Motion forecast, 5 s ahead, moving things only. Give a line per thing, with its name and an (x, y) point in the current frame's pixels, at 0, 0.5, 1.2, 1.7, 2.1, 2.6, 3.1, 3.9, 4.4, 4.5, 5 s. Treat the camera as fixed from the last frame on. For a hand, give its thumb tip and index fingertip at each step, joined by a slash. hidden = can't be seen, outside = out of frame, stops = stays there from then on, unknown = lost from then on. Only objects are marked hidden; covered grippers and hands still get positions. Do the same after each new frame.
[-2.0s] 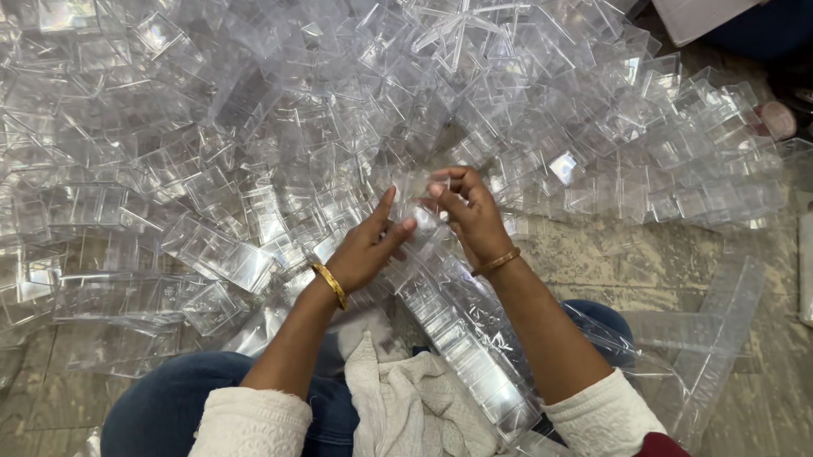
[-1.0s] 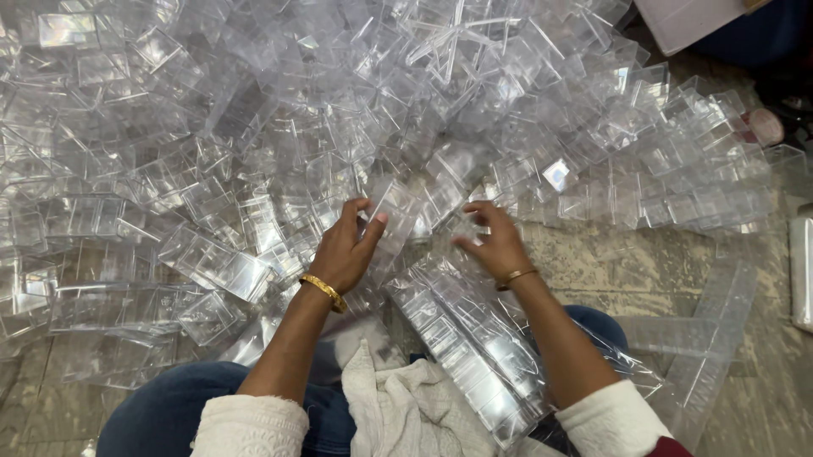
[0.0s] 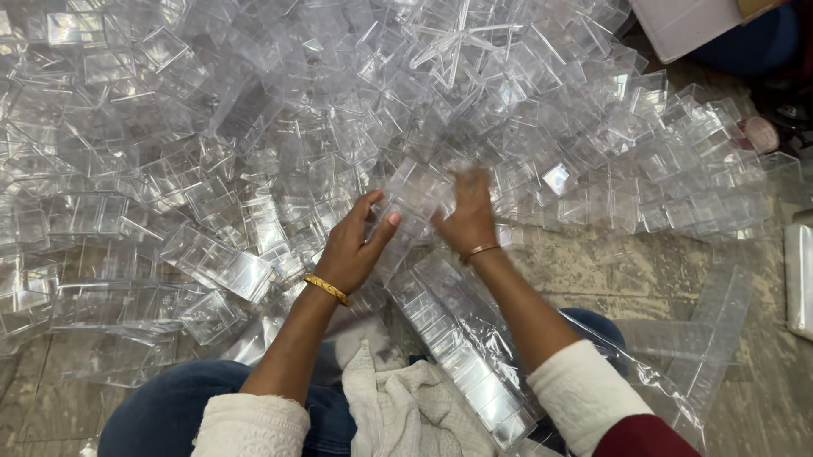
stack of nested clear plastic boxes: (398, 226) (385, 225) (384, 232) (380, 222) (375, 228) (415, 228) (405, 232) (393, 223) (392, 229) (396, 231) (402, 235)
small clear plastic box: hidden hidden hidden hidden (439, 218) (465, 170) (434, 179) hidden hidden hidden hidden
left hand: (396, 220)/(380, 196) (387, 219)/(366, 179) (394, 227)/(371, 188) (383, 211)/(360, 181) (369, 209)/(358, 192) (399, 231)/(399, 226) (392, 229)/(389, 194) (383, 228)/(380, 192) (383, 231)/(381, 195) (386, 232)/(383, 196) (392, 237)/(390, 201)
right hand: (429, 207)/(452, 181) (621, 255)/(652, 230) (696, 347)/(705, 322) (599, 228)/(613, 208) (450, 247)/(444, 194) (443, 197)/(484, 164) (484, 188)/(491, 144) (673, 271)/(728, 232) (676, 332)/(736, 301) (689, 317)/(748, 289) (536, 289)/(574, 250)

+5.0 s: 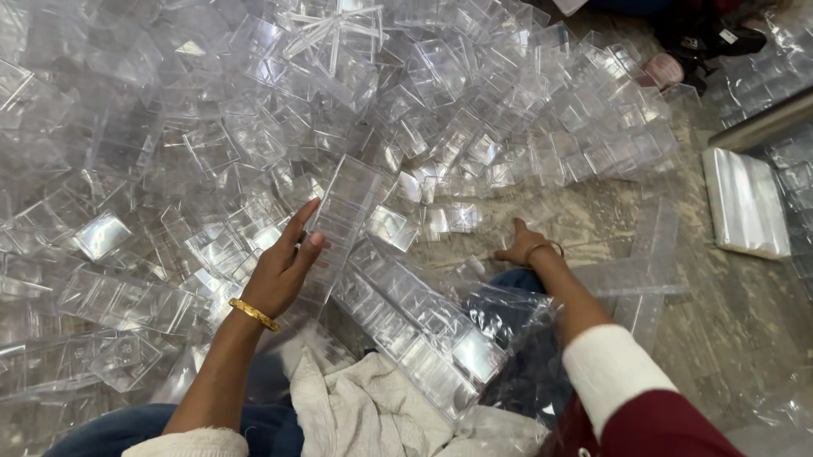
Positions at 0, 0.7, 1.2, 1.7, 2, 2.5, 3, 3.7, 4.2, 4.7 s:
stack of nested clear plastic boxes: (333, 232) (335, 230) (336, 237) (336, 238) (342, 237) (345, 238) (341, 236) (351, 245) (400, 338) (393, 342)
long stack of clear plastic lids: (616, 279) (616, 279) (646, 273) (647, 276) stops
small clear plastic box: hidden hidden hidden hidden hidden hidden (448, 219) (481, 223) (405, 236) (375, 267)
small clear plastic lid: hidden (525, 223) (756, 263) (726, 273) (745, 259) (747, 268) hidden hidden hidden hidden
left hand: (320, 236)/(316, 200) (320, 240)/(318, 205) (315, 240)/(310, 203) (316, 239)/(310, 202) (320, 239)/(318, 204) (322, 243)/(321, 205) (318, 238)/(314, 202) (336, 245)/(331, 219) (370, 336)/(375, 299) (379, 270)/(368, 241)
right hand: (489, 257)/(520, 213) (511, 245)/(523, 205) (709, 259)/(794, 247) (675, 272)/(752, 256) (705, 259)/(770, 242) (706, 270)/(770, 244) (720, 259)/(788, 231) (487, 230)/(500, 203) (426, 243)/(435, 219) (454, 241)/(457, 220)

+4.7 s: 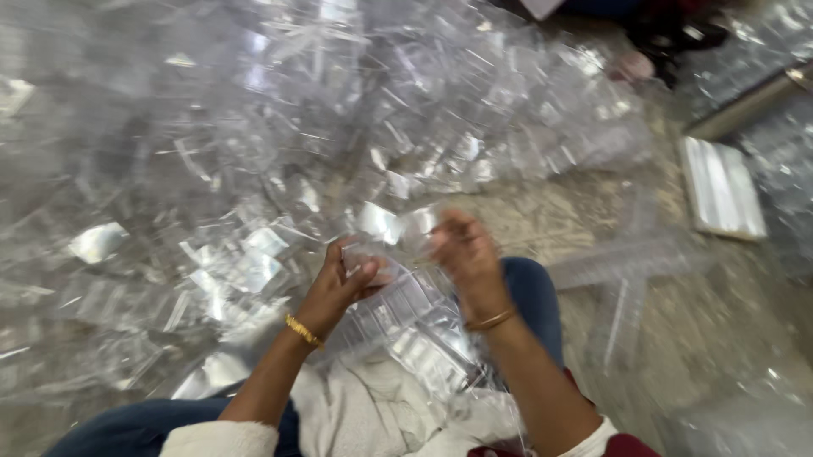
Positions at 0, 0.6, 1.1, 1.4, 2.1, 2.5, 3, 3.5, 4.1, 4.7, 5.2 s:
stack of nested clear plastic boxes: (379, 317) (379, 317) (379, 317) (379, 317) (379, 317) (379, 317) (379, 317) (379, 317) (379, 317) (356, 293) (347, 308)
small clear plastic box: (366, 260) (373, 269) (373, 268) (374, 268) (378, 268) (377, 269) (376, 268) (377, 265) (448, 234) (363, 235) (361, 252)
small clear plastic box: (380, 222) (380, 222) (380, 222) (380, 222) (380, 222) (380, 222) (380, 222) (380, 222) (380, 222) (380, 222) (397, 197)
small clear plastic lid: (428, 228) (744, 254) (735, 246) (732, 250) (735, 248) (710, 266) (702, 256) hidden hidden hidden hidden
left hand: (371, 265)/(360, 239) (372, 276)/(359, 246) (375, 277)/(365, 246) (375, 278)/(364, 247) (381, 275)/(370, 243) (380, 275)/(370, 242) (380, 273)/(369, 241) (388, 278)/(377, 233) (428, 340)/(413, 255) (355, 252)/(331, 218) (358, 258)/(344, 239)
right hand: (441, 233)/(444, 213) (715, 261)/(759, 231) (701, 264)/(755, 229) (696, 267)/(744, 232) (711, 268)/(749, 230) (702, 283)/(741, 244) (673, 281)/(706, 233) (577, 249)/(592, 200) (459, 250)/(465, 205) (394, 228)/(385, 222) (389, 209)/(402, 175)

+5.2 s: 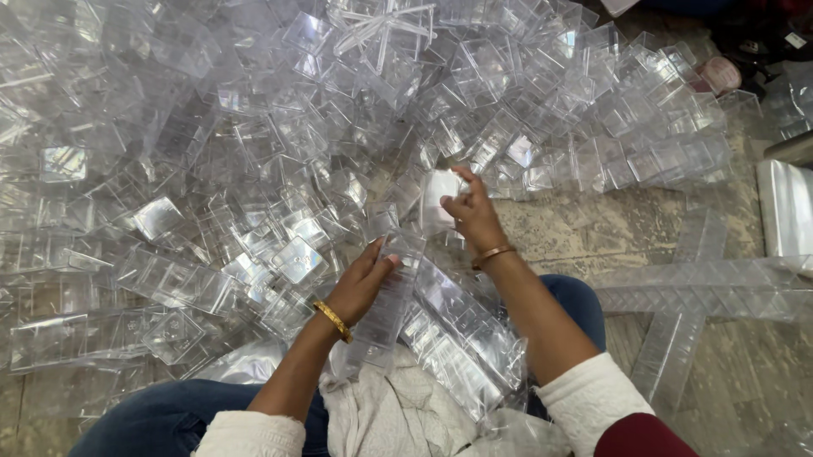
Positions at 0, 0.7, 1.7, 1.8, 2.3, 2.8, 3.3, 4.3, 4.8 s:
stack of nested clear plastic boxes: (381, 305) (396, 299) (374, 244) (374, 243) (380, 247) (381, 252) (386, 245) (387, 235) (390, 253)
small clear plastic box: (442, 197) (433, 237) hidden hidden hidden hidden hidden hidden hidden
left hand: (396, 256)/(383, 233) (389, 318)/(375, 294) (292, 187)/(291, 182) (283, 181)/(289, 185) (305, 184)/(308, 174) (305, 188)/(305, 182) (321, 181)/(314, 160) (344, 180)/(332, 146) (332, 193)/(343, 167)
right hand: (432, 209)/(448, 174) (445, 227)/(448, 218) (437, 331)/(444, 273) (434, 332)/(444, 277) (435, 345)/(443, 288) (434, 338)/(445, 275) (431, 336)/(429, 289) (391, 264)/(392, 238) (416, 255)/(424, 173)

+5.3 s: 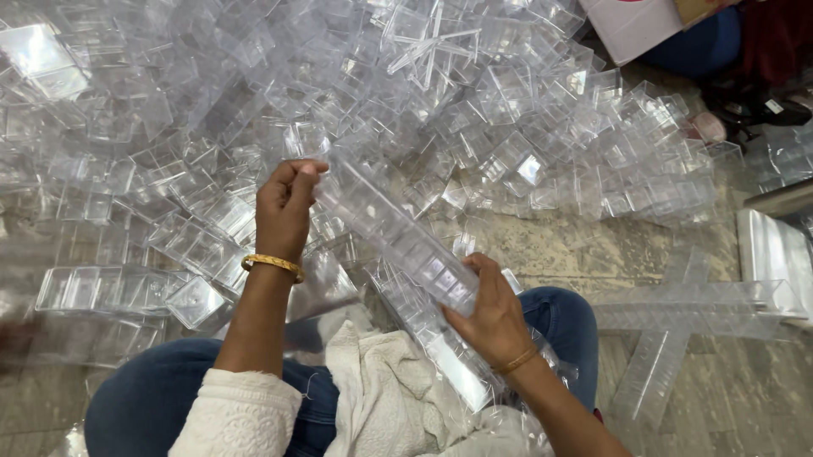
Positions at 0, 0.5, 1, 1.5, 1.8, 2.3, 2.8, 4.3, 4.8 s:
stack of nested clear plastic boxes: (394, 232) (405, 231) (636, 246) (625, 405) (549, 418) (511, 332) (515, 321) hidden hidden
clear plastic bag filled with box stacks: (445, 336) (445, 336) (445, 336) (468, 335) (466, 328) (496, 350) (508, 357) hidden outside
left hand: (308, 171)/(323, 172) (322, 187)/(338, 164) outside/(562, 450) (558, 434)/(548, 420) (546, 346)/(543, 332) outside/(648, 444) outside/(696, 407) (471, 325)/(491, 334) (462, 328)/(486, 344)
right hand: (443, 309)/(470, 256) (450, 317)/(471, 267) (622, 363)/(676, 324) outside/(684, 441) outside/(608, 433) (626, 438)/(630, 383) (621, 429)/(619, 372) unknown

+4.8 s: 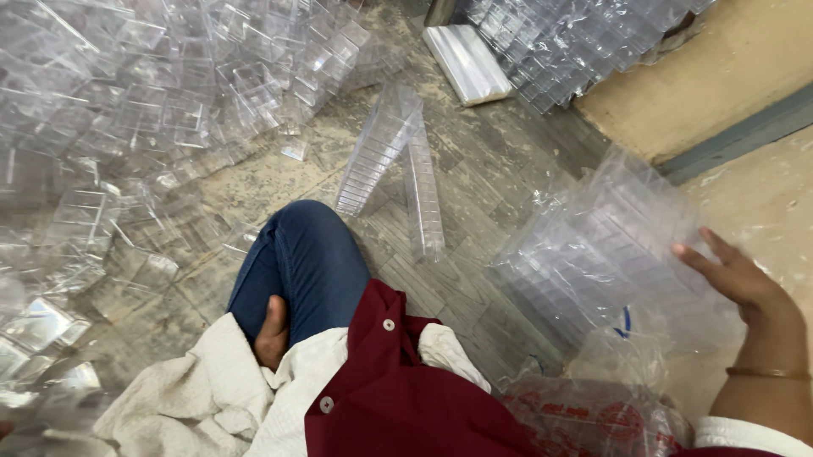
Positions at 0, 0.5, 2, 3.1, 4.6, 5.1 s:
clear plastic bag filled with box stacks: (629, 248) (553, 275) hidden hidden hidden hidden
empty clear plastic bag: hidden hidden (126, 368) (87, 393) outside outside
small clear plastic box: hidden hidden hidden hidden outside (30, 314)
left hand: (276, 298)/(315, 290) outside (90, 320)/(60, 313) (153, 434)/(174, 407) outside (55, 317)/outside
right hand: (693, 251)/(728, 224) (501, 213)/(483, 160) (94, 304)/(104, 311) (111, 366)/(105, 355) (124, 346)/(66, 328) (206, 278)/(206, 234)

